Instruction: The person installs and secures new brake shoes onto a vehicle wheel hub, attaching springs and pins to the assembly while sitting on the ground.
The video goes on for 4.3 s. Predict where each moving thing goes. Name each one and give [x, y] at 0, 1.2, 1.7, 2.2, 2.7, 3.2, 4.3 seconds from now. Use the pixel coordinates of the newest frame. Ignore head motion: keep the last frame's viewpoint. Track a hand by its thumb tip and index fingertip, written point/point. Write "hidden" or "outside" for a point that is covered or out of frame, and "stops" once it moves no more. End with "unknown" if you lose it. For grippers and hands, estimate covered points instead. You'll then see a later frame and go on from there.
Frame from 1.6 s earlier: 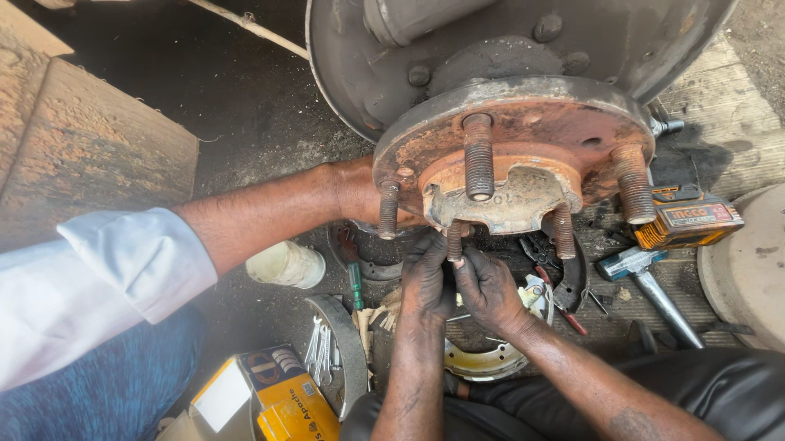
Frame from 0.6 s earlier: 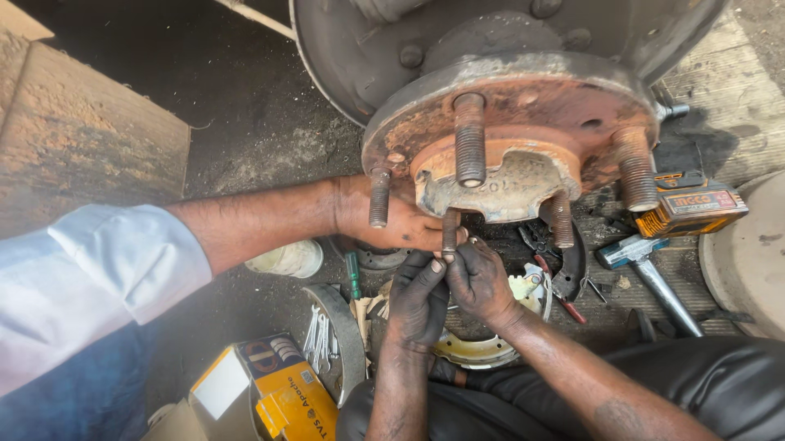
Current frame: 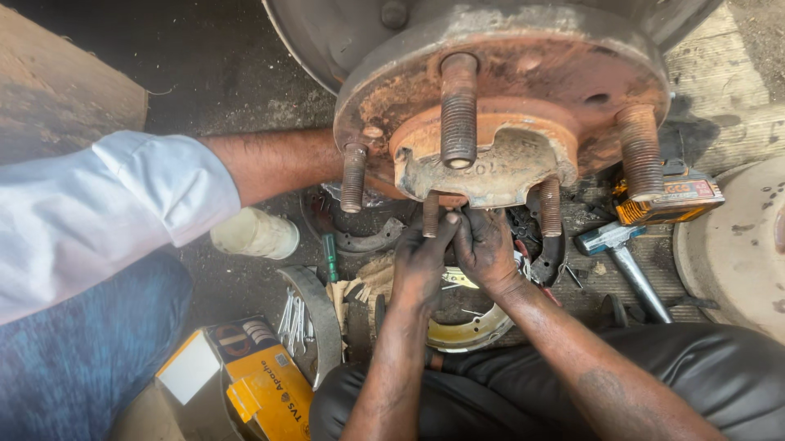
new brake shoe with lever: [478, 326] [478, 326] [478, 326] [478, 326] [478, 326] [478, 326] [562, 331]
left hand: [453, 221]/[453, 205] [436, 207]/[434, 207] [431, 216]/[428, 219] [423, 225]/[432, 217] [427, 227]/[426, 223] [423, 228]/[420, 224] [437, 227]/[434, 224]
right hand: [457, 218]/[456, 214] [437, 226]/[437, 202] [451, 221]/[446, 207] [430, 219]/[428, 203] [438, 203]/[434, 200] [456, 234]/[448, 214] [478, 250]/[452, 192]

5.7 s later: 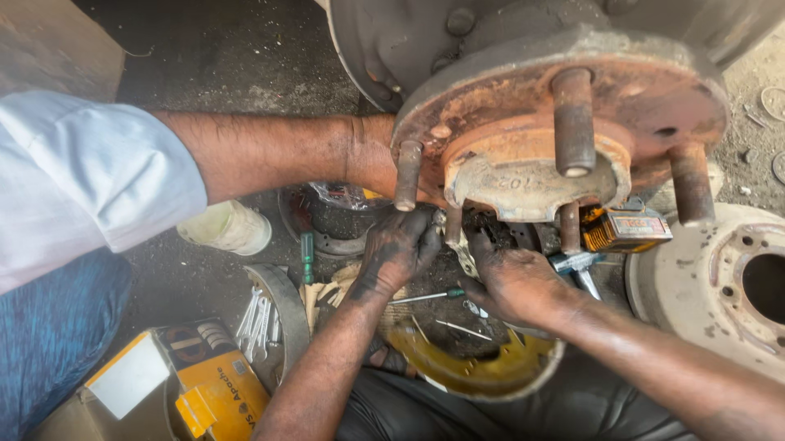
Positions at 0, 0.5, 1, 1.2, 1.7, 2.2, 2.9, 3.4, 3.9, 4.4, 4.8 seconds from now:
new brake shoe with lever: [497, 361] [491, 361] [516, 365] [529, 389] [565, 357] [661, 288] [689, 202] [654, 185] [715, 197] [653, 199] [641, 202]
left hand: [433, 224]/[428, 219] [447, 243]/[445, 219] [478, 319]/[449, 261] [420, 253]/[445, 214] [543, 396]/[520, 344] [599, 337]/[604, 287] [533, 201]/[472, 173] [506, 188]/[485, 174] [537, 179]/[526, 175] [535, 257]/[496, 225] [457, 338]/[458, 334]
right hand: [472, 286]/[487, 242] [468, 292]/[485, 249] [469, 292]/[481, 248] [469, 285]/[486, 260] [548, 258]/[498, 241] [695, 300]/[637, 237] [773, 173]/[697, 134] [639, 156]/[664, 147] [776, 245]/[687, 145] [682, 202]/[618, 158] [660, 192]/[603, 164]

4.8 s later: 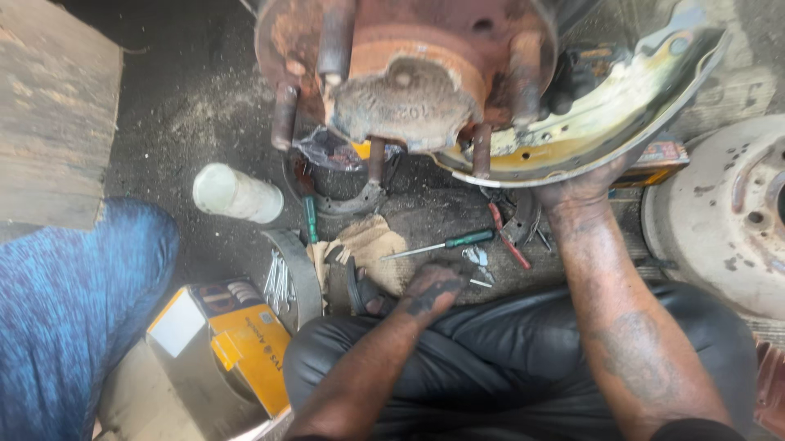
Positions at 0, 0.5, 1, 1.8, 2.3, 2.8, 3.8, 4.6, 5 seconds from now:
new brake shoe with lever: [601, 129] [596, 123] [631, 109] [616, 114] [615, 108] [596, 110] [569, 127] [554, 130] [548, 135]
thin metal hold-down pin: [480, 283] [480, 283] [480, 283] [480, 283] [480, 283] [480, 283] [480, 283] [480, 283] [484, 262]
left hand: [458, 284]/[462, 280] [492, 255]/[496, 239] [605, 146]/[614, 113] [594, 151]/[605, 120] [569, 148]/[569, 111] [557, 192]/[549, 126] [515, 177]/[517, 131] [432, 247]/[437, 243] [460, 276]/[466, 270]
right hand: [642, 113]/[581, 90] [670, 92]/[590, 80] [689, 98]/[609, 66] [682, 105]/[627, 63] [702, 121]/[597, 71] [666, 128]/[595, 74] [570, 99]/[583, 85] [551, 98]/[605, 73] [552, 95]/[639, 58]

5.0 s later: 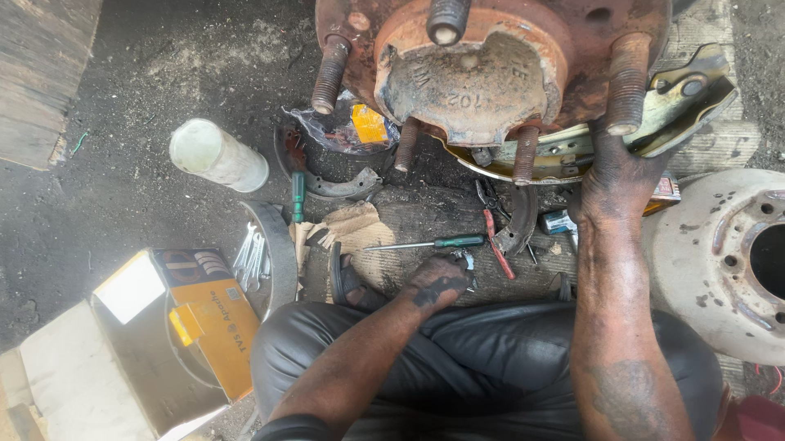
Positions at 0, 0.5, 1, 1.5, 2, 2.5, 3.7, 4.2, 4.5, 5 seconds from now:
new brake shoe with lever: [583, 147] [629, 129] [633, 111] [607, 123] [571, 139] [541, 162] [530, 169] [527, 164] [528, 171] [531, 170]
thin metal hold-down pin: [475, 264] [503, 227] [525, 183] [546, 185] [566, 187] [559, 186] [528, 195] [503, 184] [501, 183] [496, 194]
left hand: [455, 279]/[462, 274] [515, 231]/[521, 211] [605, 174]/[618, 157] [619, 222]/[657, 196] [638, 224]/[703, 194] [617, 215]/[667, 175] [576, 244]/[601, 221] [557, 249]/[573, 209] [579, 236]/[587, 210] [612, 273]/[566, 238]
right hand: [602, 106]/[681, 85] [606, 104]/[651, 86] [610, 101]/[635, 88] [598, 108]/[612, 96] [615, 122]/[602, 110] [630, 128]/[600, 116] [621, 118]/[563, 108] [619, 123]/[555, 113] [644, 132]/[584, 104] [637, 160]/[562, 128]

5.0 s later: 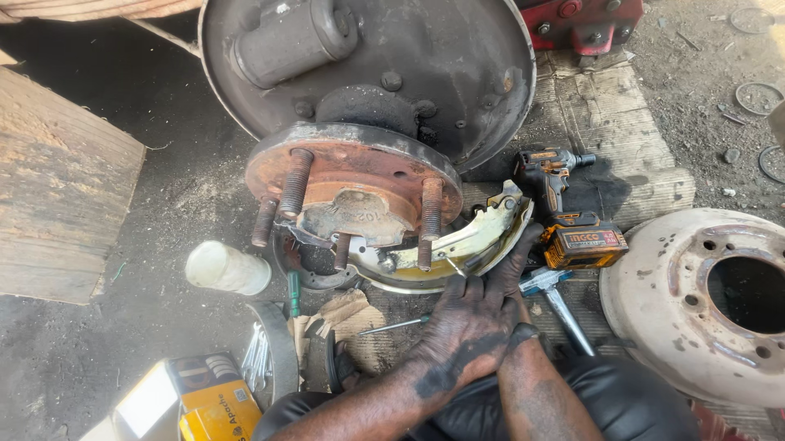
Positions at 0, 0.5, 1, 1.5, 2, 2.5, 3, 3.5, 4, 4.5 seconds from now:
new brake shoe with lever: [466, 249] [462, 246] [455, 246] [453, 253] [460, 251] [495, 235] [492, 236] [466, 235] [481, 263] [478, 268]
thin metal hold-down pin: [456, 268] [455, 262] [448, 268] [441, 274] [430, 292] hidden hidden hidden hidden hidden
left hand: [528, 335]/[492, 307] [506, 318]/[490, 299] [538, 290]/[490, 289] [516, 316]/[481, 307] [470, 349]/[451, 339] [403, 345]/[398, 334] [433, 328]/[434, 329] [449, 330]/[450, 326] [467, 324]/[468, 318] [455, 332]/[456, 325]
right hand: [543, 233]/[487, 211] [544, 213]/[491, 194] [537, 213]/[483, 197] [530, 215]/[484, 195] [541, 217]/[478, 191] [580, 197]/[512, 178] [551, 200]/[503, 191] [483, 195]/[453, 196] [462, 211]/[438, 214] [525, 203]/[501, 203]

